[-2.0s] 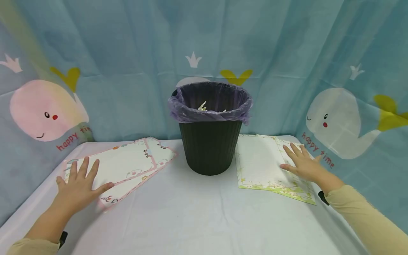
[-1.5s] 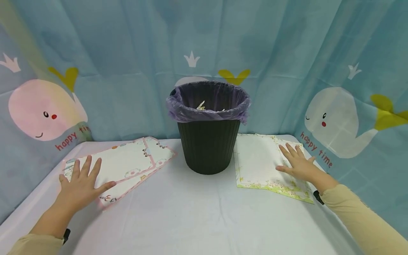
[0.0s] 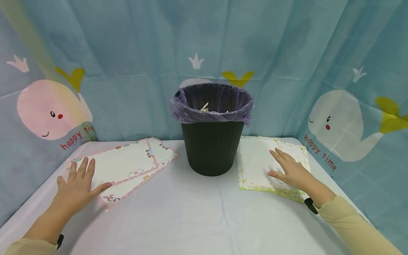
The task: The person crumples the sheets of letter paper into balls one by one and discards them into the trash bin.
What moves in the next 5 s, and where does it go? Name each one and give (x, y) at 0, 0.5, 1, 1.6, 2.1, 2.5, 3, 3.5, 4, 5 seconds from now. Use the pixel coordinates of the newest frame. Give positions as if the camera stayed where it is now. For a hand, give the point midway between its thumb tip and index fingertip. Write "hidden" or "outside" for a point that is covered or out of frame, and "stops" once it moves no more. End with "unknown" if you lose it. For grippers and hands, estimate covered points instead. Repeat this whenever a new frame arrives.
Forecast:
pink-bordered letter paper: (116, 165) (116, 165) (116, 165) (116, 165) (116, 165) (116, 165) (113, 165) (125, 159) (128, 157) (146, 169)
left hand: (94, 171) (80, 174) (79, 174) (86, 170) (87, 173) (87, 174) (92, 176) (109, 171) (123, 166) (134, 149)
right hand: (266, 162) (245, 170) (207, 175) (157, 164) (140, 162) (137, 159) (136, 162) (134, 164) (125, 165) (152, 176)

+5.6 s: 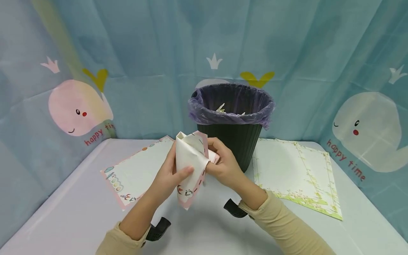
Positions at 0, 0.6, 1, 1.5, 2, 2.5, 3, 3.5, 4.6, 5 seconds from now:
pink-bordered letter paper: (193, 164) (202, 162) (208, 160) (211, 169) (209, 166) (202, 153) (205, 168) (211, 170) (218, 165) (216, 153)
left hand: (183, 149) (194, 157) (192, 154) (201, 166) (201, 157) (191, 147) (193, 154) (204, 165) (207, 168) (207, 156)
right hand: (195, 157) (202, 159) (210, 153) (210, 171) (207, 154) (202, 155) (207, 173) (210, 172) (215, 163) (213, 153)

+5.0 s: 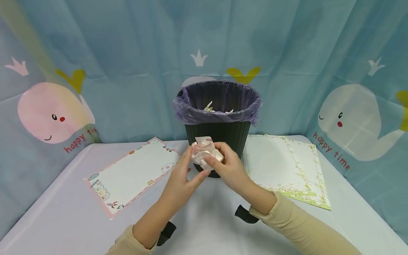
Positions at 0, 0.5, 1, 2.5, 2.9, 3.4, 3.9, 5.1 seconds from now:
pink-bordered letter paper: (205, 154) (196, 158) (203, 165) (206, 168) (208, 175) (209, 177) (209, 184) (207, 171)
left hand: (196, 158) (190, 161) (193, 170) (195, 171) (196, 173) (198, 182) (199, 188) (197, 170)
right hand: (202, 154) (200, 165) (202, 172) (198, 167) (199, 178) (200, 176) (203, 188) (208, 169)

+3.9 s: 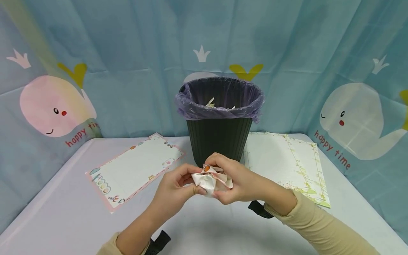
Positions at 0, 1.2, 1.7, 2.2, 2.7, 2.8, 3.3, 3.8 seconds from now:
pink-bordered letter paper: (211, 180) (208, 167) (215, 184) (214, 175) (218, 164) (224, 161) (226, 168) (238, 153)
left hand: (201, 184) (198, 166) (207, 178) (206, 173) (194, 143) (184, 125) (177, 88) (178, 91)
right hand: (205, 184) (210, 165) (210, 188) (212, 173) (217, 160) (221, 159) (225, 165) (237, 149)

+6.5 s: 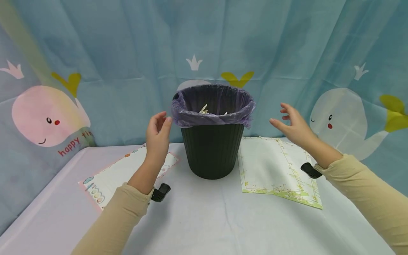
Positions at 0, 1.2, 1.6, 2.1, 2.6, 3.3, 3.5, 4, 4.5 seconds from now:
green-bordered letter paper: (266, 165) (266, 165) (267, 165) (267, 171) (268, 176) (236, 183) (230, 182) (228, 174) (213, 168)
left hand: (163, 115) (251, 181) (250, 183) (249, 179) (259, 179) (230, 169) (225, 169) (209, 162) (210, 166)
right hand: (274, 111) (276, 168) (276, 168) (272, 172) (264, 191) (230, 173) (226, 168) (230, 163) (215, 166)

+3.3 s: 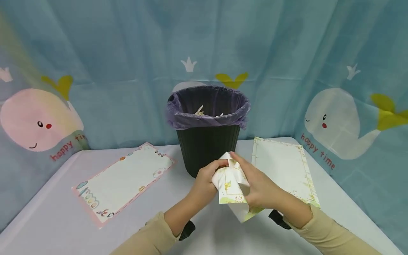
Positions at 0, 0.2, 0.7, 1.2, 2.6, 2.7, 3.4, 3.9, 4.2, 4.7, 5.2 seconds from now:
green-bordered letter paper: (232, 184) (227, 183) (224, 175) (210, 170) (219, 171) (221, 170) (214, 178) (212, 175) (212, 171) (206, 166) (207, 161)
left hand: (226, 170) (221, 170) (205, 164) (206, 167) (206, 168) unknown
right hand: (226, 175) (223, 170) (227, 164) (212, 167) (217, 170) (217, 170) (209, 178) (207, 173) (210, 166) (212, 153) (206, 163)

